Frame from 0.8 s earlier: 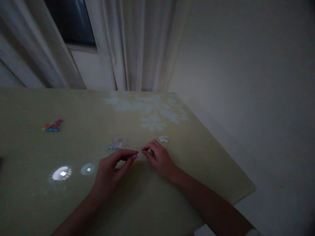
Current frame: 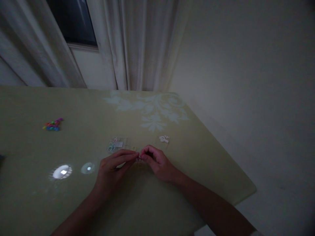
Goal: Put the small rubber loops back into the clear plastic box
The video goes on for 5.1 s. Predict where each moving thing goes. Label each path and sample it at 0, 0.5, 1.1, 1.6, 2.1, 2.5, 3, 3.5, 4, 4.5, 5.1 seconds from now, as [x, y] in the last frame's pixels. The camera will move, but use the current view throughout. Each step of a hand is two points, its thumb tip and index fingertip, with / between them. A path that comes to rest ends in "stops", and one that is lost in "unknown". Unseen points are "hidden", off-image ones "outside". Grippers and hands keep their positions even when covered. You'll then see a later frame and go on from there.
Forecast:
small pink rubber loop: [140, 157] [132, 157] [134, 158] [134, 160] [134, 157] [133, 156] hidden hidden hidden hidden hidden
small peach rubber loop: [139, 165] [139, 165] [139, 165] [140, 163] [141, 160] [133, 156] hidden hidden hidden hidden hidden
small yellow rubber loop: hidden hidden hidden hidden hidden hidden [140, 166] [140, 166] [146, 157] [138, 157] [142, 162]
left hand: [134, 157]/[140, 156] [131, 156]/[134, 156] [132, 166]/[135, 170] [132, 160]/[135, 163] [135, 160]/[141, 160] [129, 154]/[132, 152] [118, 138]/[121, 139] [116, 143]/[125, 136] [139, 160]/[146, 158] [136, 156]/[138, 157] [137, 159]/[143, 157]
right hand: [140, 156]/[141, 159] [140, 163]/[141, 161] [140, 162]/[141, 160] [142, 161]/[141, 161] [142, 160]/[142, 160] [143, 154]/[143, 156] [145, 153]/[144, 152] [144, 157]/[144, 154] [144, 158]/[145, 158] [153, 156]/[152, 156] [141, 159]/[142, 160]

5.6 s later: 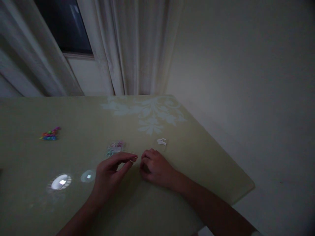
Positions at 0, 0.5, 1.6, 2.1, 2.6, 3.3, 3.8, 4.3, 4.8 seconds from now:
small yellow rubber loop: [132, 161] [135, 165] [132, 160] [136, 165] [135, 165] [134, 165] [137, 171] [137, 169] [119, 153]
small yellow rubber loop: hidden hidden hidden hidden hidden hidden [143, 164] [141, 165] [120, 151]
left hand: [131, 160]/[135, 158] [135, 163]/[137, 164] [132, 159]/[133, 158] [138, 164]/[138, 165] [136, 162]/[137, 161] [135, 163]/[139, 161] [139, 167]/[139, 170] [137, 165]/[143, 162] [123, 151]/[120, 149]
right hand: [141, 171]/[141, 169] [143, 158]/[144, 160] [142, 158]/[144, 159] [140, 163]/[142, 163] [152, 165]/[151, 163] [147, 168]/[147, 165] [141, 166]/[144, 166] [140, 164]/[143, 164] [136, 165]/[132, 154]

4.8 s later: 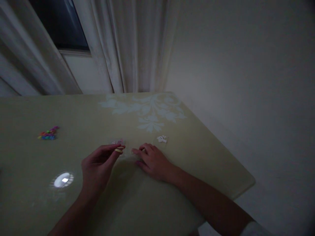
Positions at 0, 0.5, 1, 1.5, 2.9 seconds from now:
clear plastic box with white label: [117, 144] [117, 144] [117, 144] [117, 144] [137, 161]
bunch of pastel rubber loops: [118, 143] [118, 143] [118, 143] [118, 143] [137, 164]
small yellow rubber loop: [133, 152] [135, 156] [137, 162] [114, 147] hidden
small yellow rubber loop: [119, 151] [127, 156] [136, 164] [114, 147] hidden
small yellow rubber loop: [120, 149] [127, 156] [136, 164] [114, 147] hidden
left hand: [122, 150]/[119, 147] [129, 154]/[125, 156] [136, 162]/[140, 160] [114, 146]/[113, 145] [137, 168]/[135, 144]
right hand: [136, 163]/[132, 152] [138, 160]/[139, 160] [139, 159]/[141, 162] [143, 152]/[146, 154] [141, 170]/[138, 155]

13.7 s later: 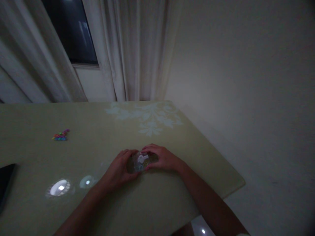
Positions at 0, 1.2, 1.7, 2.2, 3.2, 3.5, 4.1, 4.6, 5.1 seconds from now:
clear plastic box with white label: [141, 163] [125, 149] [136, 151] [115, 148] [120, 148] stops
clear lid with white sticker: [143, 158] hidden [171, 135] stops
bunch of pastel rubber loops: [141, 167] [127, 149] [137, 154] [127, 161] [139, 161] [140, 157] [142, 161] [140, 162] [139, 163]
left hand: [137, 169]/[139, 153] [128, 154]/[127, 138] [124, 158]/[136, 146] [112, 152]/[107, 137] [135, 162]/[138, 161] [133, 158]/[137, 156] [135, 169]/[136, 159] [132, 160]/[135, 156] [114, 194]/[126, 164]
right hand: [145, 172]/[140, 153] [159, 141]/[160, 133] [131, 162]/[132, 143] [122, 168]/[123, 155] [139, 164]/[137, 161] [140, 157]/[136, 154] [137, 169]/[135, 155] [139, 160]/[137, 158] [143, 170]/[138, 153]

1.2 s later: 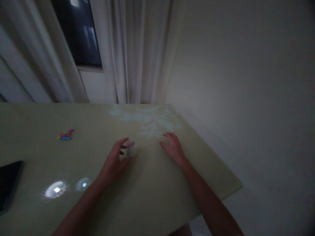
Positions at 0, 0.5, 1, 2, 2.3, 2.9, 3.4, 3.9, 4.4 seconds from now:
clear plastic box with white label: [127, 150] [138, 152] [116, 149] [122, 149] stops
bunch of pastel rubber loops: [128, 150] [138, 155] [128, 162] [140, 162] [141, 158] [142, 162] stops
left hand: [129, 154]/[128, 139] [125, 158]/[137, 148] [113, 153]/[108, 138] [136, 163]/[138, 163] [134, 159]/[137, 157] [136, 170]/[137, 160] [133, 160]/[136, 157] [115, 193]/[127, 165] [136, 168]/[137, 160]
right hand: [159, 143]/[160, 135] [131, 163]/[133, 144] [123, 169]/[124, 156] [139, 165]/[138, 162] [141, 158]/[137, 155] [137, 170]/[136, 157] [140, 161]/[137, 159] [143, 171]/[139, 154] [141, 169]/[137, 155]

